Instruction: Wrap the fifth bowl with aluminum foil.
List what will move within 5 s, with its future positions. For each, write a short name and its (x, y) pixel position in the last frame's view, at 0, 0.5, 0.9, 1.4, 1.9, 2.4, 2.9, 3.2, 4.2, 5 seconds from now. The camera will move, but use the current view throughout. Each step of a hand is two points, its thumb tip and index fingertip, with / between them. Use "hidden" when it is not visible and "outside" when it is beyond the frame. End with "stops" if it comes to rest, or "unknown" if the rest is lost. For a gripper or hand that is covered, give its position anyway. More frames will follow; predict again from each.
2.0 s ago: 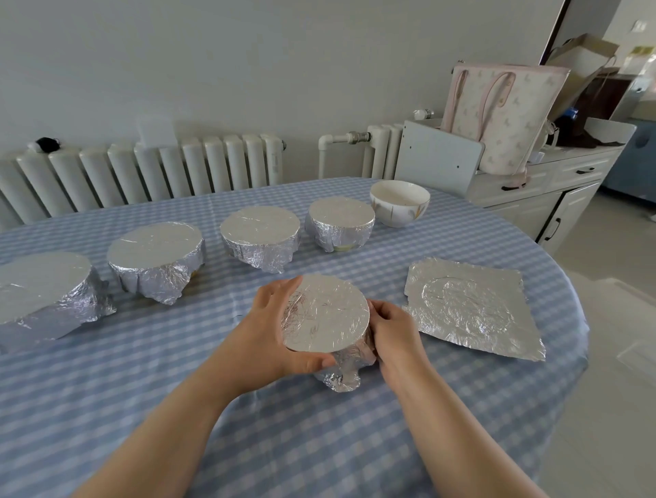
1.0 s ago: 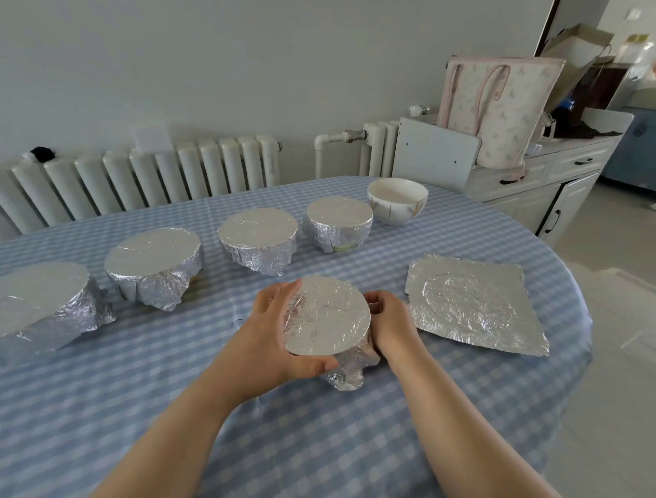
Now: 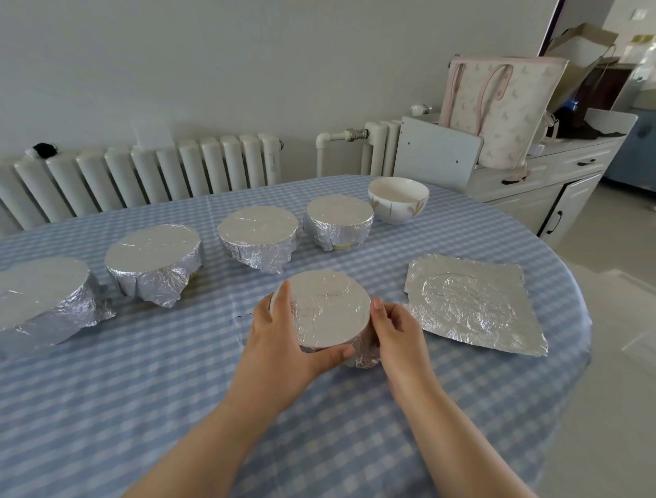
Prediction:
foil-covered bowl: (328, 315) (328, 315) (328, 315) (327, 309) (329, 308) (322, 304) (328, 305) (327, 305) (324, 301) (322, 307)
left hand: (357, 352)/(294, 278) (356, 350)/(291, 278) (356, 351)/(292, 278) (359, 352)/(285, 276) (357, 354)/(289, 264) (341, 333)/(281, 269) (356, 341)/(289, 270) (352, 339)/(290, 270) (355, 337)/(289, 271) (309, 301)/(271, 272)
right hand: (371, 297)/(363, 311) (368, 303)/(363, 298) (360, 312)/(356, 301) (380, 294)/(367, 299) (378, 296)/(362, 291) (366, 292)/(356, 287) (368, 297)/(369, 290) (362, 304)/(356, 293) (364, 308)/(340, 323) (367, 279)/(339, 296)

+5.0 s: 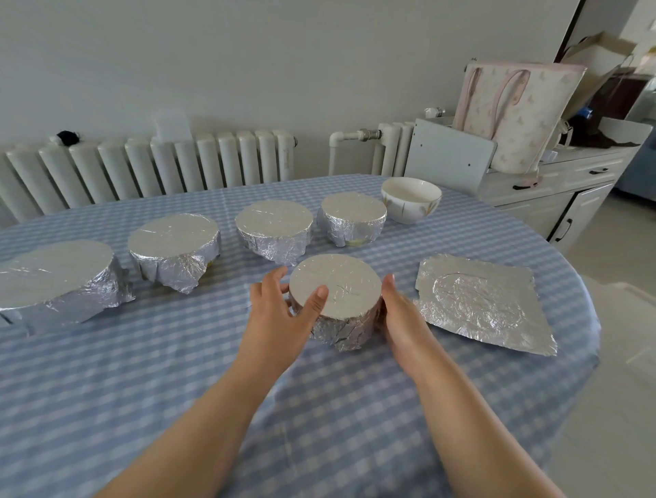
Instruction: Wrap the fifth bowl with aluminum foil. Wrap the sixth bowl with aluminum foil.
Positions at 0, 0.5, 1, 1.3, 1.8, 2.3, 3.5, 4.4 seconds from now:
foil-covered bowl: (337, 298) (339, 296) (339, 296) (339, 297) (339, 297) (342, 293) (388, 242) (432, 221)
white bowl with food: (411, 199) (411, 199) (411, 199) (411, 199) (411, 199) (411, 199) (415, 194) (508, 184)
left hand: (328, 290)/(288, 262) (350, 327)/(313, 258) (352, 323)/(302, 262) (343, 307)/(296, 260) (307, 292)/(312, 303) (306, 300)/(312, 302) (364, 249)/(360, 258) (418, 230)/(415, 236)
right hand: (381, 274)/(352, 289) (385, 289)/(380, 272) (382, 304)/(374, 280) (392, 287)/(380, 288) (377, 281)/(370, 300) (385, 273)/(373, 295) (411, 193)/(413, 203) (504, 198)/(505, 202)

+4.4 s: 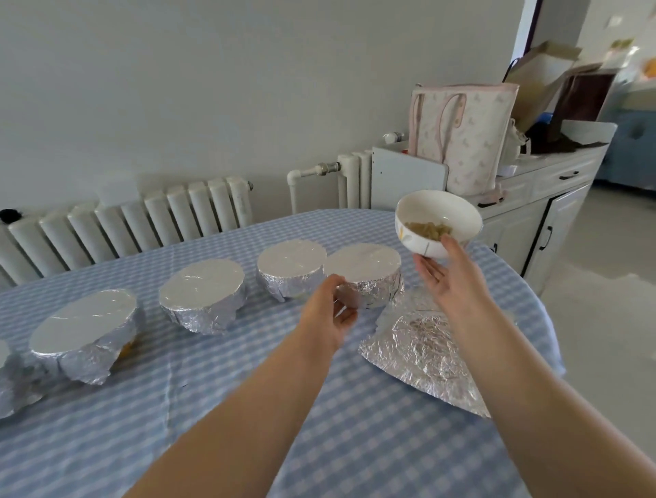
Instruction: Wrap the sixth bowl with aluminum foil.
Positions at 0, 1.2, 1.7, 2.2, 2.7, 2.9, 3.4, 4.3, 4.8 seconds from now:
foil-covered bowl: (364, 271) (359, 259) stops
white bowl with food: (438, 223) (387, 272) (286, 355) (258, 399) (258, 410) (249, 417) hidden hidden hidden
aluminum foil sheet: (422, 345) (422, 345) (422, 345) (422, 345) (412, 358) (349, 317) (206, 415) (260, 387) (255, 402)
left hand: (351, 282)/(349, 289) (339, 281)/(346, 286) (243, 327)/(272, 332) (214, 360)/(248, 363) (220, 363)/(253, 373) (205, 354)/(251, 367) (152, 341)/(213, 350) (263, 375)/(267, 330) (261, 394)/(272, 336)
right hand: (437, 238)/(444, 239) (407, 284)/(408, 288) (307, 368)/(314, 367) (378, 386)/(392, 337) (372, 353)/(370, 347) (370, 340)/(367, 327) (216, 470)/(215, 451) (275, 379)/(280, 334) (264, 373)/(266, 329)

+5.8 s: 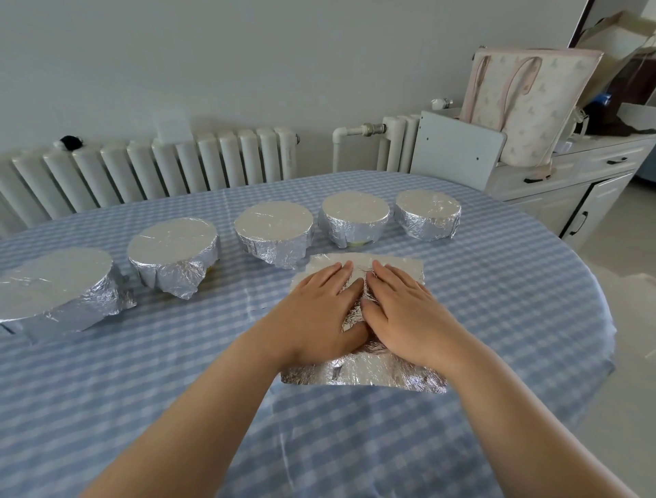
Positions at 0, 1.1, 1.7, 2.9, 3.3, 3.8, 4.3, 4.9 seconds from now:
white bowl with food: hidden hidden (360, 318) (374, 319) (370, 316) (375, 318) stops
aluminum foil sheet: (361, 317) (365, 318) (361, 311) (375, 312) (371, 310) (375, 312) stops
left hand: (372, 322)/(363, 272) (383, 341)/(363, 264) (354, 374)/(314, 271) (397, 313)/(362, 269) stops
right hand: (362, 296)/(365, 266) (363, 372)/(379, 270) (361, 365)/(395, 263) (378, 362)/(412, 270) (397, 293)/(393, 276) (411, 289)/(402, 301) (403, 297)/(403, 291) (415, 311)/(405, 299)

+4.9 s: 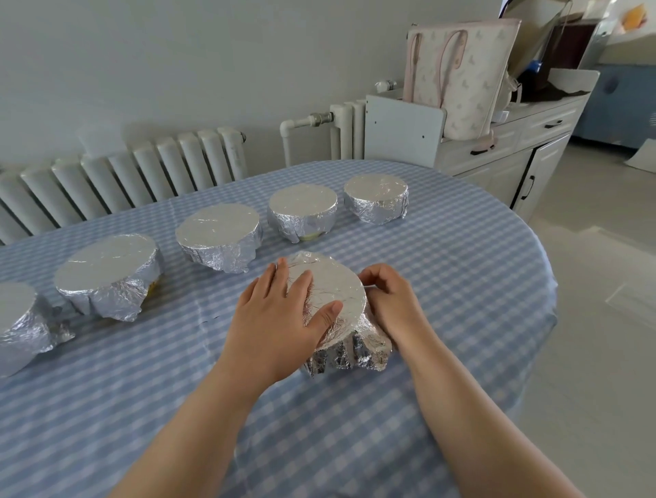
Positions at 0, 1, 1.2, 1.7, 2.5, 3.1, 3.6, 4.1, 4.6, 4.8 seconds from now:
white bowl with food: (326, 310) (306, 315) (305, 314) (307, 314) (304, 312) stops
aluminum foil sheet: (326, 302) (306, 306) (305, 306) (306, 306) (304, 305) (300, 302) stops
left hand: (335, 304)/(310, 263) (318, 339)/(279, 268) (322, 345)/(275, 270) (321, 344)/(275, 269) (332, 330)/(270, 268) (333, 334)/(264, 265) (331, 333)/(262, 267) (334, 331)/(263, 266) (301, 322)/(243, 263) (303, 323)/(264, 257)
right hand: (368, 295)/(355, 285) (347, 280)/(343, 290) (349, 276)/(342, 291) (350, 290)/(339, 290) (353, 281)/(344, 302) (351, 292)/(338, 298) (355, 295)/(343, 292) (362, 309)/(349, 295) (346, 281)/(339, 291) (347, 282)/(347, 286)

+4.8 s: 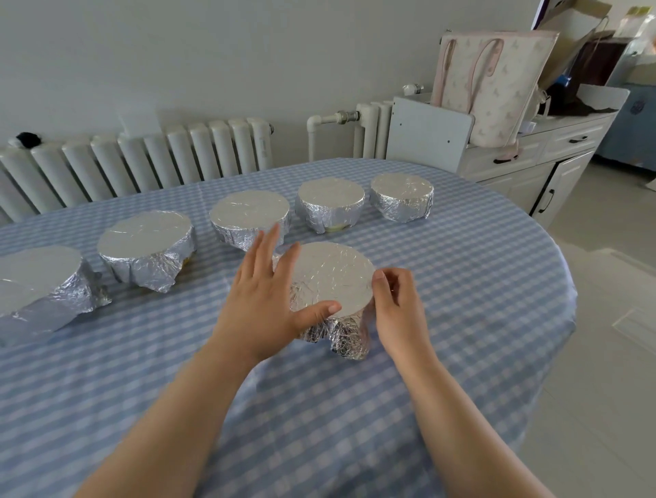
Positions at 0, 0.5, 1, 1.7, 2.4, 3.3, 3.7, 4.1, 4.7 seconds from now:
left hand: (338, 303)/(299, 240) (346, 319)/(312, 244) (346, 320)/(313, 241) (361, 319)/(306, 249) (346, 327)/(293, 246) (342, 327)/(299, 247) (347, 324)/(300, 247) (333, 301)/(285, 251) (333, 300)/(289, 253)
right hand: (376, 271)/(375, 275) (361, 280)/(365, 279) (374, 283)/(368, 291) (351, 282)/(363, 282) (367, 297)/(365, 291) (378, 295)/(375, 283) (381, 317)/(368, 289) (369, 272)/(361, 295) (380, 293)/(372, 295)

